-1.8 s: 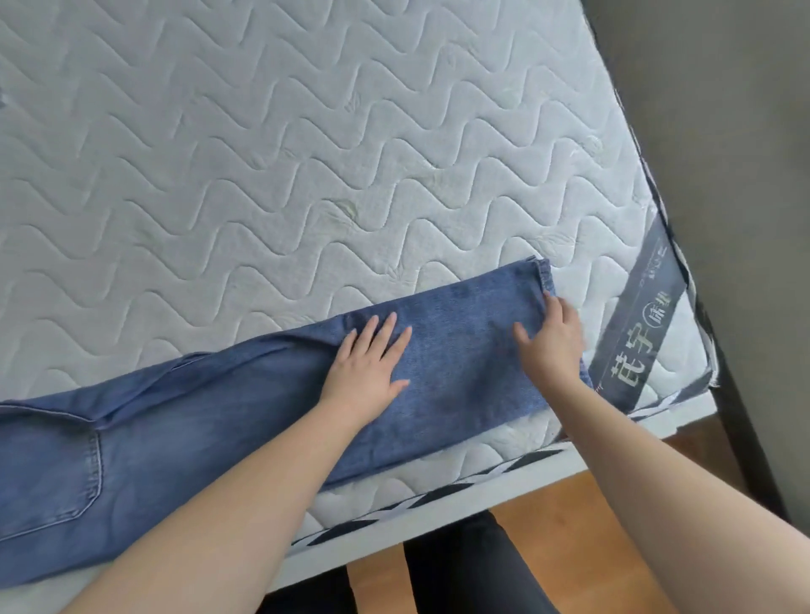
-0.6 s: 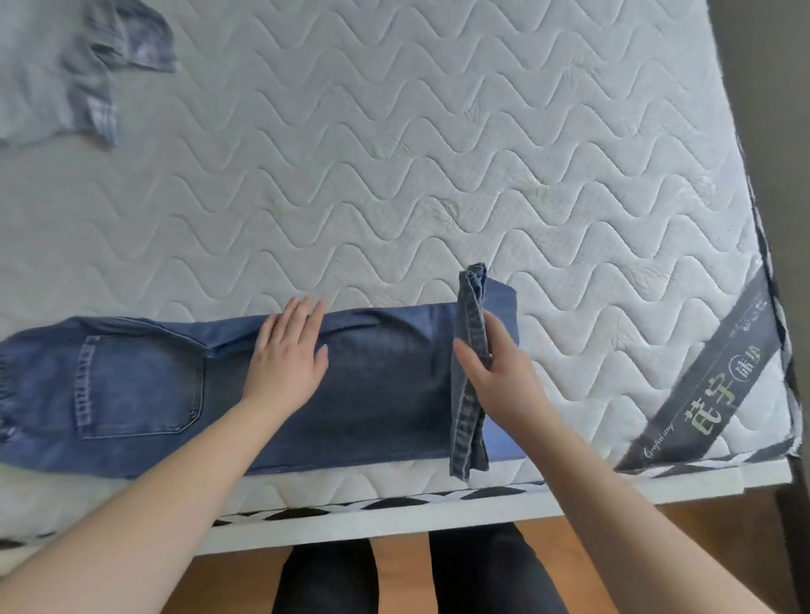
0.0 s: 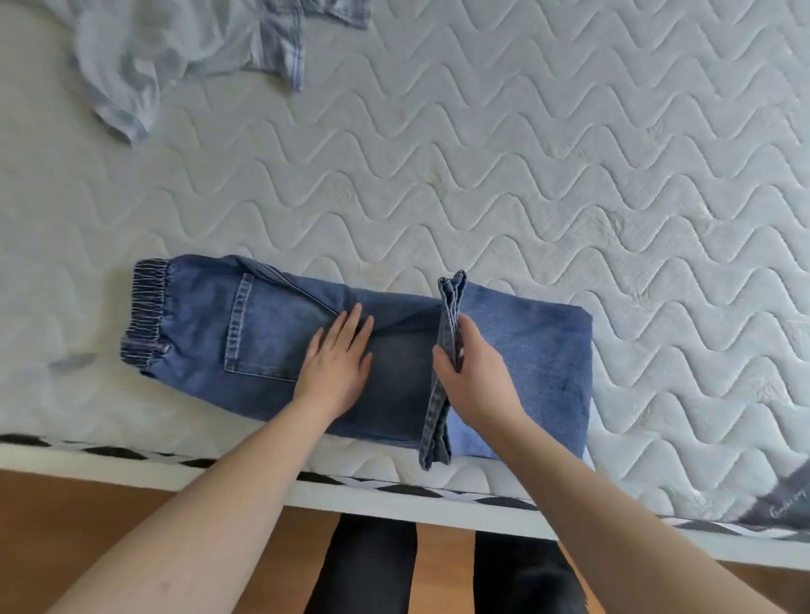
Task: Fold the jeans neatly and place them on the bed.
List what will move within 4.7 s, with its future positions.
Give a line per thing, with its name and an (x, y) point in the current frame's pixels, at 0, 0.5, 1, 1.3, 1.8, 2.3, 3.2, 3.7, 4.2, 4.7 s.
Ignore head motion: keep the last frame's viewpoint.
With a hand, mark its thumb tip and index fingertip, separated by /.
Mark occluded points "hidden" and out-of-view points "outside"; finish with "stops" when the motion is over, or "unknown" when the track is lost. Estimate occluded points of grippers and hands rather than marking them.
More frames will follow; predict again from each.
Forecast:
blue jeans: (377, 361) (356, 362) (366, 360) (370, 359) (364, 362) (349, 358) (361, 360) (354, 363) (352, 361) (351, 354)
left hand: (368, 353)/(363, 316) (334, 337)/(355, 318) (372, 345)/(352, 351) (381, 385)/(360, 391) (354, 389)/(342, 382) (345, 397)/(332, 385) (359, 356)/(343, 342) (354, 340)/(343, 333) (415, 354)/(417, 288) (461, 405)/(462, 355)
right hand: (438, 347)/(442, 331) (383, 350)/(395, 315) (425, 343)/(409, 330) (408, 287)/(408, 274) (389, 294)/(387, 286) (379, 316)/(365, 279) (399, 301)/(422, 296) (488, 325)/(510, 313) (540, 314)/(554, 311) (506, 406)/(520, 367)

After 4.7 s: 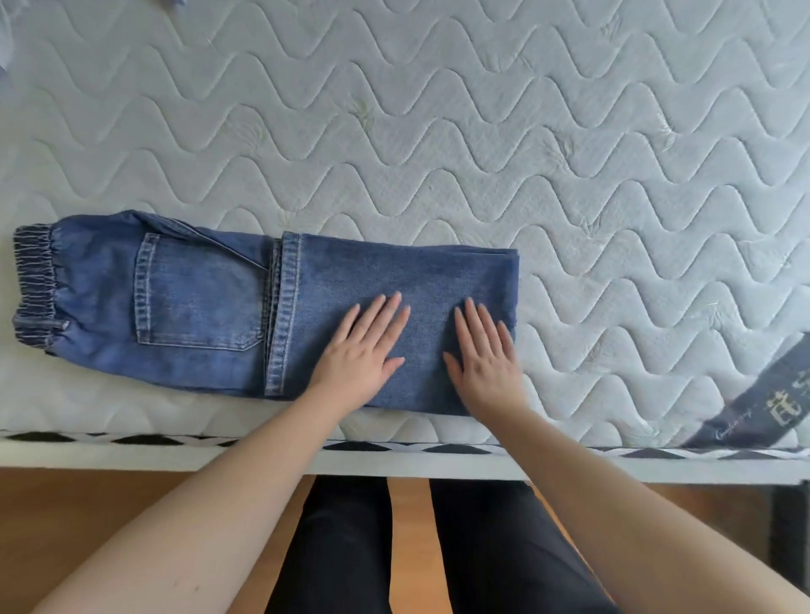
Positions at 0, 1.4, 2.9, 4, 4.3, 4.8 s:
blue jeans: (276, 314) (288, 309) (280, 323) (231, 321) (299, 326) (377, 325)
left hand: (402, 358)/(399, 305) (485, 277)/(478, 243) (160, 301)/(158, 275) outside (138, 359)/(91, 244) (455, 340)/(441, 284)
right hand: (450, 354)/(463, 313) (489, 342)/(505, 352) (248, 322)/(271, 249) (251, 351)/(276, 254) (272, 326)/(275, 268) (500, 290)/(454, 296)

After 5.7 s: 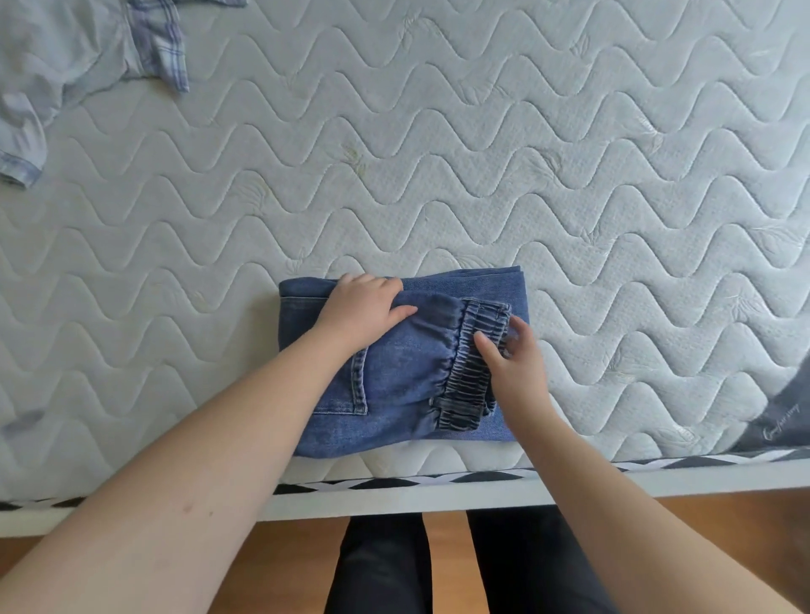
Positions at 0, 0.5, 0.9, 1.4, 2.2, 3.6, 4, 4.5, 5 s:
blue jeans: (402, 362) (404, 361) (405, 360) (406, 355) (404, 357) (424, 380) outside hidden hidden
left hand: (414, 305)/(393, 294) (401, 303)/(400, 280) (399, 344)/(396, 300) (400, 341)/(394, 295) (368, 376)/(352, 337) (316, 366)/(255, 311) outside/(221, 430) unknown
right hand: (474, 333)/(492, 317) (439, 337)/(456, 294) (437, 337)/(456, 295) (435, 335)/(456, 294) (426, 364)/(453, 321) (508, 365)/(556, 313) outside unknown

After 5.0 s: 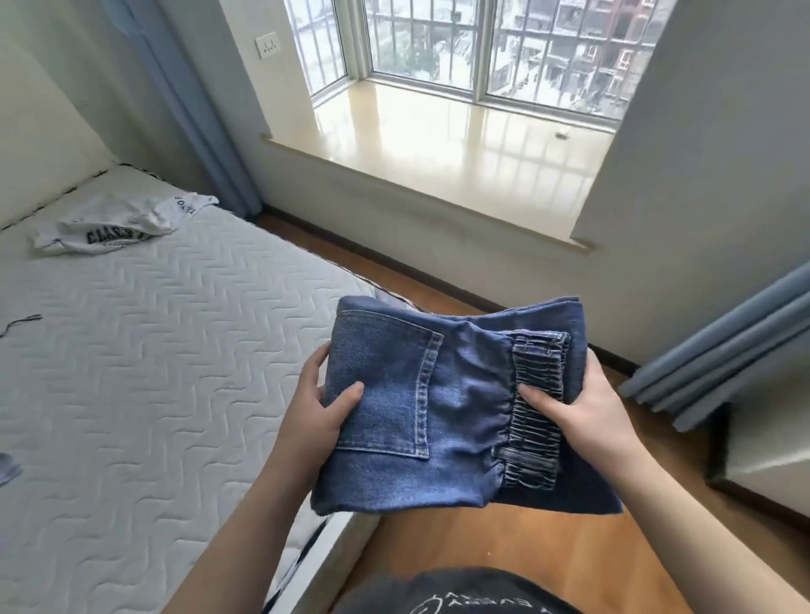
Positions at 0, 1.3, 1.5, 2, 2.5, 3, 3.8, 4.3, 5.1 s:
blue jeans: (458, 405) (518, 234) (533, 210) (515, 167) (442, 140) (411, 125) (308, 167) (262, 207) (252, 264)
left hand: (362, 386)/(336, 341) (462, 203)/(457, 177) (481, 186)/(476, 160) (466, 157)/(454, 134) (402, 134)/(377, 129) (376, 128)/(354, 116) (277, 179)/(248, 178) (227, 218)/(217, 224) (216, 272)/(209, 279)
right hand: (518, 387)/(549, 344) (563, 224)/(597, 201) (576, 197)/(603, 178) (546, 147)/(558, 129) (466, 120)/(470, 100) (428, 102)/(428, 91) (317, 141)/(308, 137) (272, 185)/(271, 188) (274, 242)/(280, 248)

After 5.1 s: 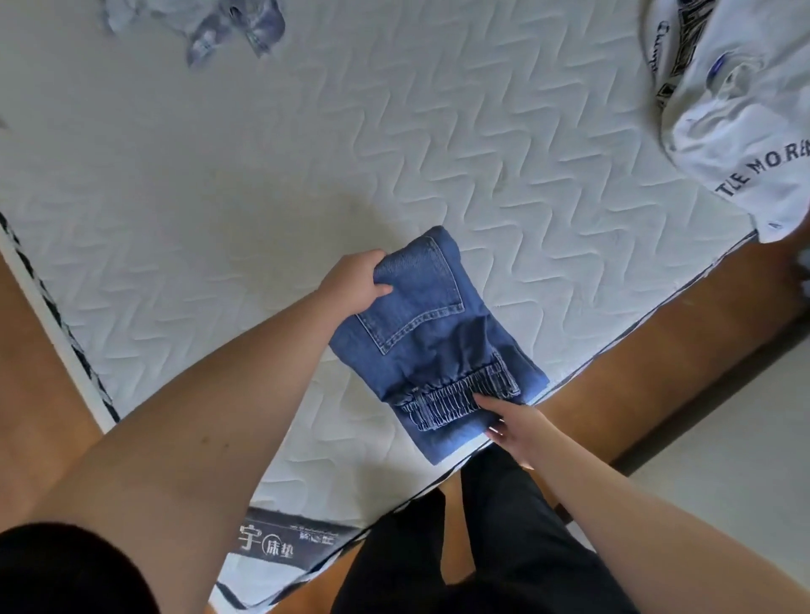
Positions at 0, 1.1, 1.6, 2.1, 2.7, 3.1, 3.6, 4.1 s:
blue jeans: (433, 344) (426, 324) (422, 327) (430, 333) (430, 331) (426, 329) (432, 311) (432, 311)
left hand: (389, 289)/(385, 274) (414, 353)/(402, 364) (385, 326)/(361, 309) (398, 305)/(379, 283) (399, 302)/(379, 278) (418, 330)/(393, 306) (451, 433)/(433, 394) (426, 509)/(424, 465)
right hand: (469, 400)/(481, 397) (467, 336)/(495, 327) (469, 316)/(485, 285) (423, 276)/(429, 243) (421, 276)/(427, 241) (436, 301)/(443, 270) (484, 423)/(488, 382) (505, 504)/(509, 480)

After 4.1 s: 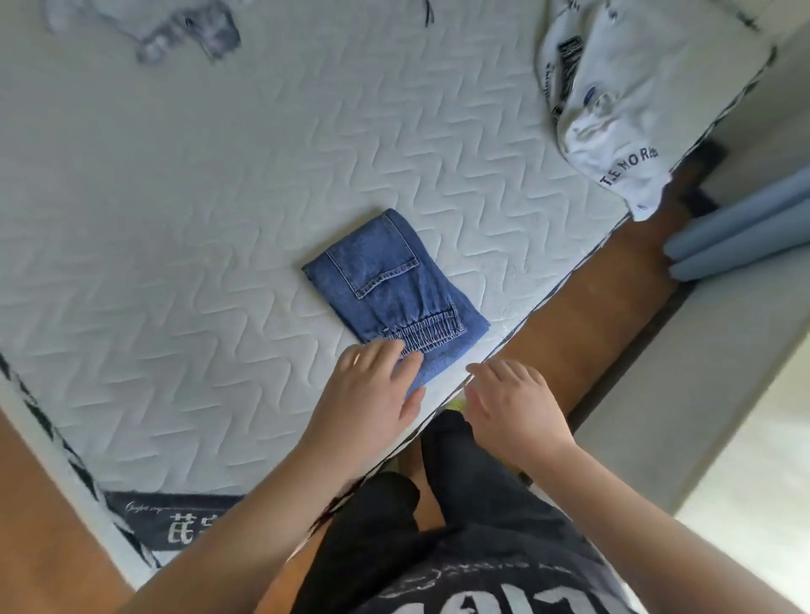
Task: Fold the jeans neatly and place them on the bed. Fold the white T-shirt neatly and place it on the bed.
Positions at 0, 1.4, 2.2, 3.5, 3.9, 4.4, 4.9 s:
white T-shirt with black lettering: (607, 101) (607, 101) (607, 101) (607, 101) (607, 101) (607, 101) (597, 77)
left hand: (415, 388)/(408, 361) outside outside (713, 29)/outside (675, 75)/(656, 55) (599, 111)/(568, 98) (615, 103)/(614, 109)
right hand: (477, 392)/(478, 376) outside outside outside (705, 23)/(679, 6) (614, 92)/(597, 73) (615, 77)/(608, 79)

